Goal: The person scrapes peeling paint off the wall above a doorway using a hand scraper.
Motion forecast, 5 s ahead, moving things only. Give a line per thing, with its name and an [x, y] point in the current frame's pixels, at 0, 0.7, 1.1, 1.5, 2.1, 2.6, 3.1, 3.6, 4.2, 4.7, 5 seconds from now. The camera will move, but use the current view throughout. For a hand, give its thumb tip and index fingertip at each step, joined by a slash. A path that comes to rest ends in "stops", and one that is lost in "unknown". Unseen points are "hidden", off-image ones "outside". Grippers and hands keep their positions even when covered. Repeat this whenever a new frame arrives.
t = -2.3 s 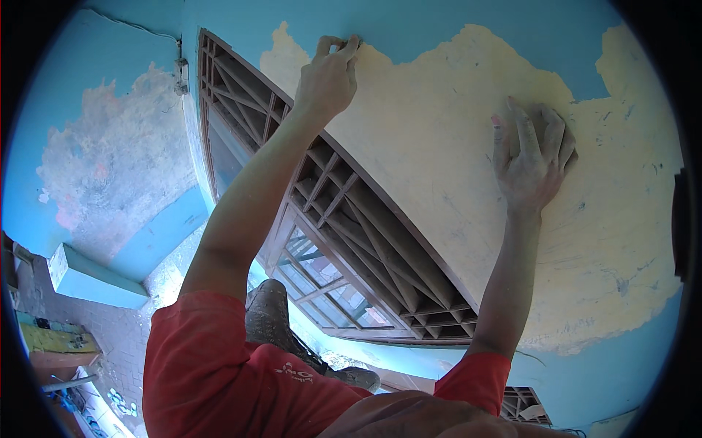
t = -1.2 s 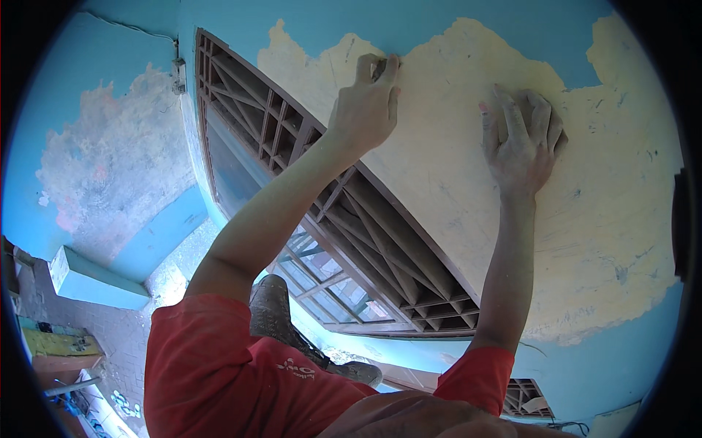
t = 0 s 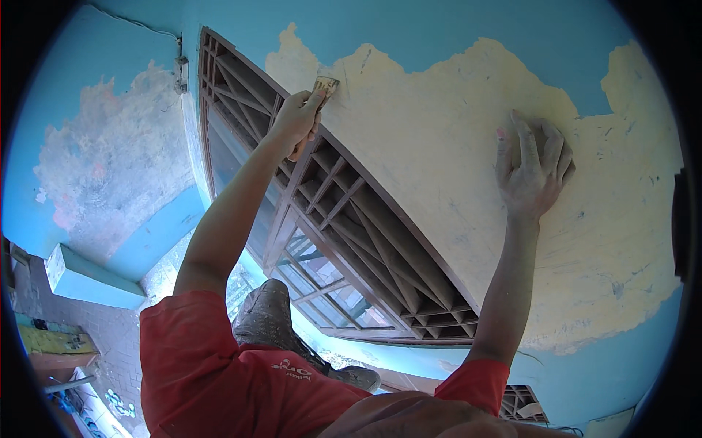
hand scraper with wooden handle: [315, 109] [321, 111] [312, 100] [311, 98] [314, 97] [302, 83] [293, 94] [273, 242] [310, 274] [362, 330] [368, 339]
left hand: [319, 88]/[319, 106] [328, 80]/[326, 102] [322, 69]/[321, 89] [324, 69]/[322, 92] [325, 66]/[320, 88] [315, 54]/[313, 76] [301, 62]/[299, 85] [277, 208]/[285, 218] [305, 259]/[312, 269] [350, 294]/[351, 284] [417, 252]/[437, 229]
right hand: [504, 129]/[517, 115] [483, 117]/[501, 104] [484, 115]/[500, 102] [482, 115]/[499, 101] [481, 113]/[498, 99] [481, 113]/[496, 97] [475, 113]/[490, 97] [453, 110]/[472, 109] [296, 298]/[308, 281] [355, 335]/[347, 334] [362, 344]/[361, 338]

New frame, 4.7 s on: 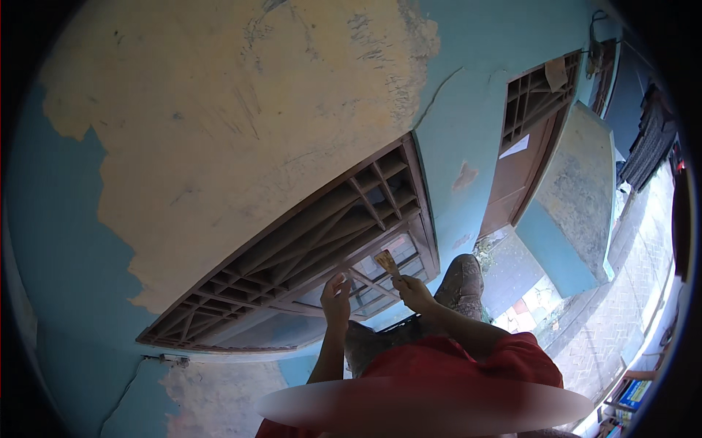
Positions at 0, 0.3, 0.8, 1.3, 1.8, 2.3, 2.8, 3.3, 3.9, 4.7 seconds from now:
hand scraper with wooden handle: [393, 272] [408, 265] [402, 261] [434, 256] [436, 234] [466, 194] [441, 168] [418, 247] [416, 232] [156, 84]
left hand: [344, 281]/[339, 274] [280, 236]/[256, 220] [275, 103]/[246, 68] [337, 264]/[321, 239] [337, 397]/[321, 406] [333, 350]/[317, 348] [331, 366]/[319, 365] [351, 328]/[337, 323] [379, 293]/[372, 290] [127, 186]/[97, 171]
right hand: [393, 281]/[393, 286] [408, 274]/[407, 270] [405, 269]/[401, 265] [437, 261]/[431, 256] [436, 240]/[431, 237] [450, 198]/[469, 193] [427, 189]/[453, 172] [414, 266]/[420, 249] [418, 247]/[418, 241] [175, 92]/[146, 77]

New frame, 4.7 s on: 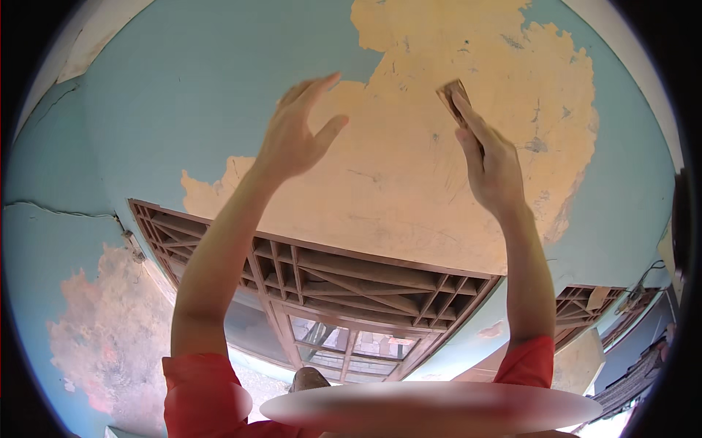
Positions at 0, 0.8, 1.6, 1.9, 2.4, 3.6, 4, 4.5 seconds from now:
hand scraper with wooden handle: [458, 109] [420, 67] [470, 245] [406, 373] [390, 396] [381, 402] [373, 401] [366, 410]
left hand: [343, 118]/[335, 76] [336, 113]/[331, 72] [364, 341]/[354, 313] [362, 389]/[360, 374] [327, 404]/[334, 392] [324, 408]/[333, 400] [330, 417]/[338, 410] [343, 416]/[345, 412]
right hand: [462, 131]/[458, 97] [426, 80]/[414, 62] [460, 254]/[473, 238] [404, 369]/[396, 376] [379, 385]/[375, 396] [374, 399]/[376, 403] [368, 402]/[372, 405] [361, 404]/[363, 408]

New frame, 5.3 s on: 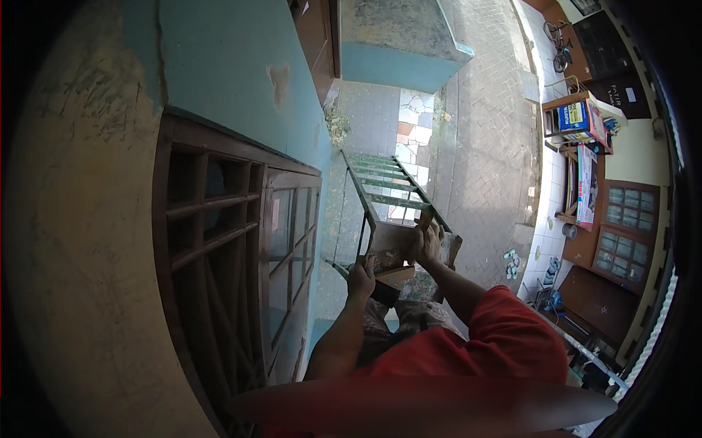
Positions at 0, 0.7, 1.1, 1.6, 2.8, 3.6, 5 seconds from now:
hand scraper with wooden handle: [426, 222] [421, 229] [422, 221] [417, 214] [418, 208] hidden hidden
left hand: [371, 259]/[367, 262] [367, 264]/[360, 267] [370, 258]/[363, 265] [371, 247]/[363, 250] [366, 242]/[357, 242] [350, 243]/[334, 228] outside
right hand: [417, 230]/[417, 221] [416, 237]/[416, 231] [415, 234]/[415, 228] [410, 225]/[412, 218] [412, 218]/[412, 214] [398, 180]/[407, 166] unknown

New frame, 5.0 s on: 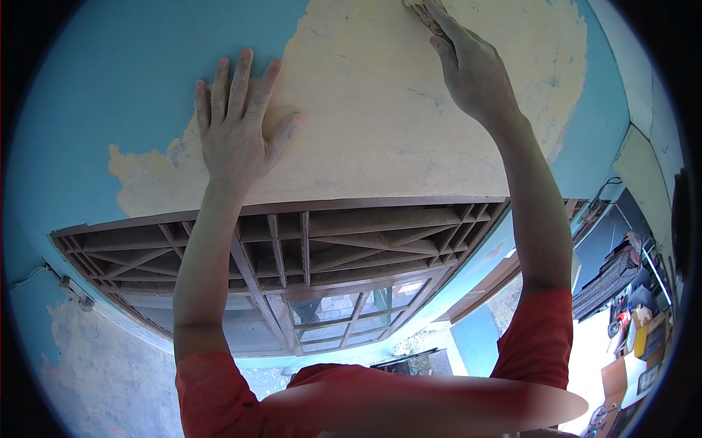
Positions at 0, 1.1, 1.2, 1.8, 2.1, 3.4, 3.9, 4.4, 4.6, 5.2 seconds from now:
hand scraper with wooden handle: [428, 19] [450, 6] [446, 1] [441, 8] hidden [455, 4] outside outside hidden hidden
left hand: [301, 114]/[282, 62] outside outside outside unknown
right hand: [442, 35]/[434, 8] [464, 33]/[453, 5] [461, 26]/[450, 1] [456, 30]/[452, 19] [457, 23]/[450, 5] [469, 28]/[456, 1] [477, 2]/outside outside outside outside

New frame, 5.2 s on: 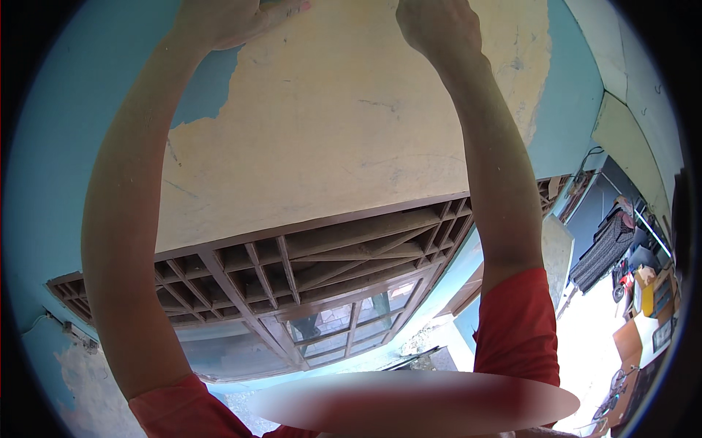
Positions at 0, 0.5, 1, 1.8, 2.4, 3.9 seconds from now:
right hand: outside outside [404, 9]/outside [401, 13]/outside outside outside

